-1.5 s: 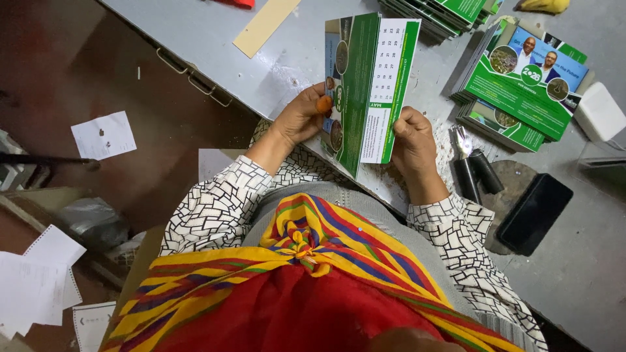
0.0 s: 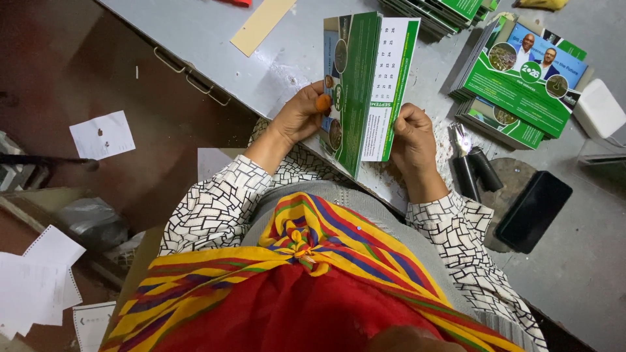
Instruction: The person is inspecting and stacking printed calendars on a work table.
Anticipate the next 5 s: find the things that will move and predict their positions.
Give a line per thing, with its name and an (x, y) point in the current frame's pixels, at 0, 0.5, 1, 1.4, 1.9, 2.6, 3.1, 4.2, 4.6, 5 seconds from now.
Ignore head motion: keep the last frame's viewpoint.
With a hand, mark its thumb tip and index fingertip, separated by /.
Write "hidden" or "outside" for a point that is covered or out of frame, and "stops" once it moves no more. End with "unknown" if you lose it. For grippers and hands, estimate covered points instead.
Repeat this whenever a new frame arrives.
green printed calendar: (366, 90) (365, 90) (364, 91) (379, 84) (393, 113) (415, 106) (478, 119) (540, 84) (533, 83) (532, 83)
left hand: (337, 98)/(342, 88) (336, 98)/(344, 87) (336, 98)/(344, 87) (348, 94)/(347, 80) (368, 115)/(363, 105) (395, 115)/(397, 71) (463, 129)/(463, 103) (474, 66)/(530, 28) (458, 72)/(531, 23) (474, 68)/(539, 22)
right hand: (398, 117)/(396, 123) (399, 118)/(396, 124) (399, 118)/(396, 126) (399, 115)/(419, 88) (389, 130)/(402, 116) (487, 135)/(513, 107) (538, 157)/(551, 144) (571, 109)/(578, 100) (564, 109)/(583, 101) (566, 109)/(582, 100)

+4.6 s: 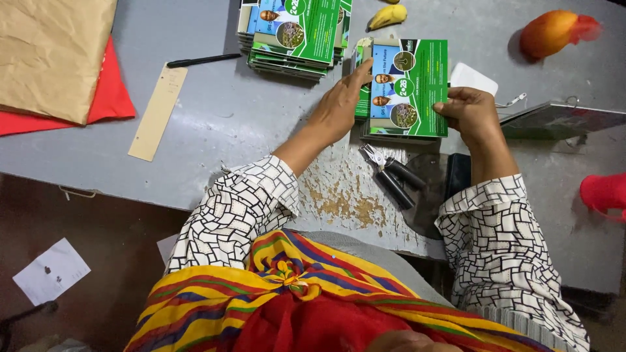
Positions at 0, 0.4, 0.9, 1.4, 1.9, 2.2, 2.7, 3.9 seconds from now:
green printed calendar: (297, 22) (297, 22) (297, 22) (297, 22) (297, 22) (297, 22) (282, 8) (282, 173)
left hand: (337, 111)/(369, 58) (348, 103)/(373, 57) (338, 107)/(373, 61) (345, 107)/(376, 61) (347, 104)/(377, 64) (312, 62)/(339, 32) (260, 2)/(253, 6) (232, 157)/(196, 130)
right hand: (436, 106)/(447, 94) (436, 106)/(444, 95) (432, 107)/(440, 94) (432, 107)/(443, 97) (452, 118)/(462, 110) (419, 106)/(416, 90) (330, 54)/(320, 35) (334, 153)/(344, 136)

